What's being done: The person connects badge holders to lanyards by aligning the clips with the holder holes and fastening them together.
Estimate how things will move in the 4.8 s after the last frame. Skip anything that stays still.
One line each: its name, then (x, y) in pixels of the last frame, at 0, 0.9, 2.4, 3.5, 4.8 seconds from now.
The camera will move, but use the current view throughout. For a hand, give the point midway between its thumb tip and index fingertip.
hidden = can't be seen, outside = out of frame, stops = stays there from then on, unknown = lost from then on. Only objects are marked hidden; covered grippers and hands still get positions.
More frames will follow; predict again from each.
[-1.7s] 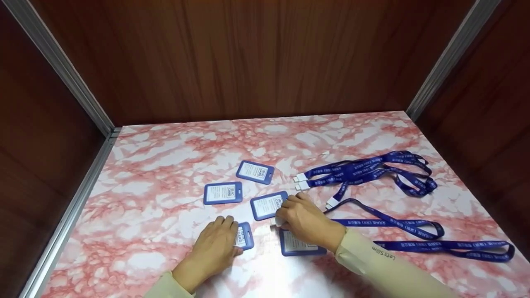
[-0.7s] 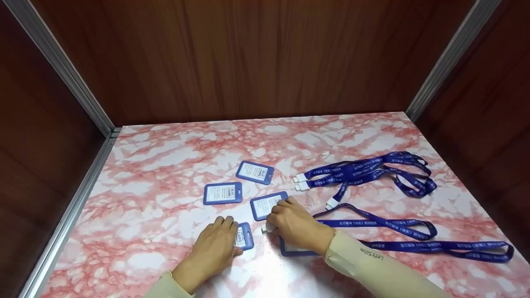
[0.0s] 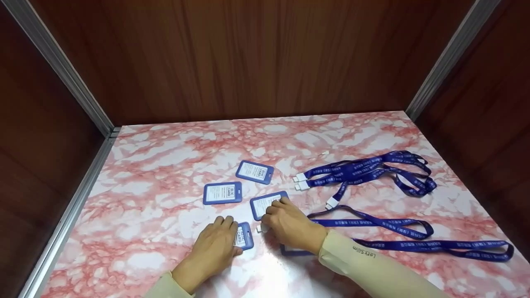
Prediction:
right hand: (273, 226) (267, 229) (266, 230) (263, 232) (272, 226)

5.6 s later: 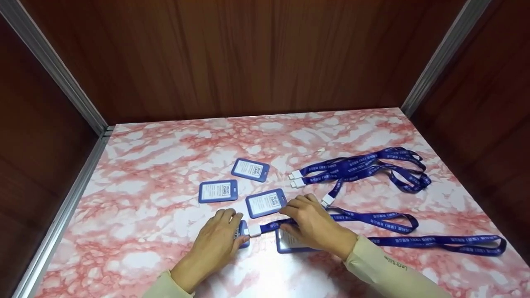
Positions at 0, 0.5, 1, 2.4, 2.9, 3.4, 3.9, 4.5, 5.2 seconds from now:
blue lanyard with white clip: (373, 170) (373, 170) (373, 170) (372, 170) (373, 171) (373, 171) (374, 174) (375, 177) (374, 182)
left hand: (250, 223) (253, 222) (254, 223) (246, 218) (244, 219) (246, 221) (247, 219) (249, 215) (255, 208)
right hand: (283, 216) (291, 213) (302, 208) (330, 192) (326, 198) (325, 201) (328, 200) (326, 198) (323, 198)

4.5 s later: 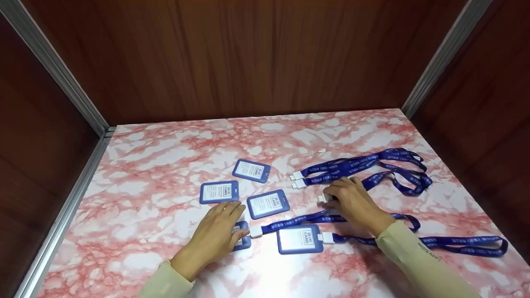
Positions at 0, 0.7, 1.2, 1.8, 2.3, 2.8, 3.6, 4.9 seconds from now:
blue lanyard with white clip: (376, 178) (375, 183) (373, 185) (373, 186) (370, 188) (369, 189) (366, 189) (363, 190)
left hand: (251, 216) (256, 209) (261, 206) (265, 203) stops
right hand: (327, 199) (324, 199) (322, 198) (318, 200) (313, 199) (312, 199) (310, 198) (304, 199)

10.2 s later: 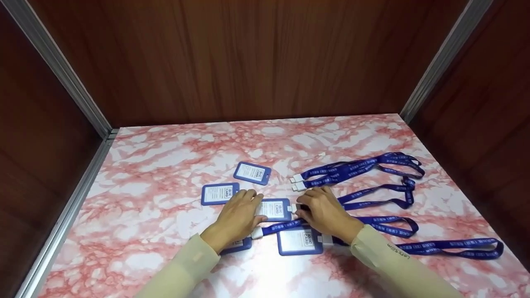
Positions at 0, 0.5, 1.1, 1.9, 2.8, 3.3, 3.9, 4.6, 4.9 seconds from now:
left hand: (269, 203) (266, 207) (259, 211) (254, 216) (249, 219) (248, 221) stops
right hand: (300, 205) (302, 205) (304, 204) (305, 199) (306, 194) (305, 190) stops

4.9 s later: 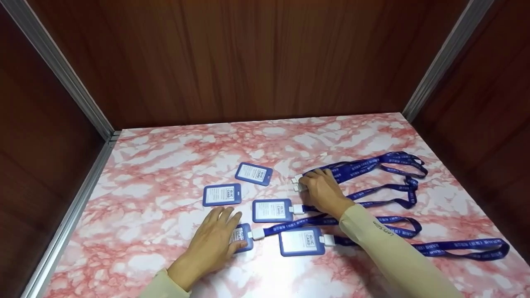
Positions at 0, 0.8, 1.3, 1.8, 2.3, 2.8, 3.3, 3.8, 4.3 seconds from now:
blue lanyard with white clip: (357, 172) (358, 174) (358, 176) (358, 177) (357, 179) (356, 179) stops
left hand: (248, 225) (249, 225) (248, 225) (248, 225) (247, 221) (245, 215) (239, 208) (232, 200) (230, 194)
right hand: (308, 187) (310, 191) (311, 192) (306, 192) (304, 193) (303, 193) (301, 194) stops

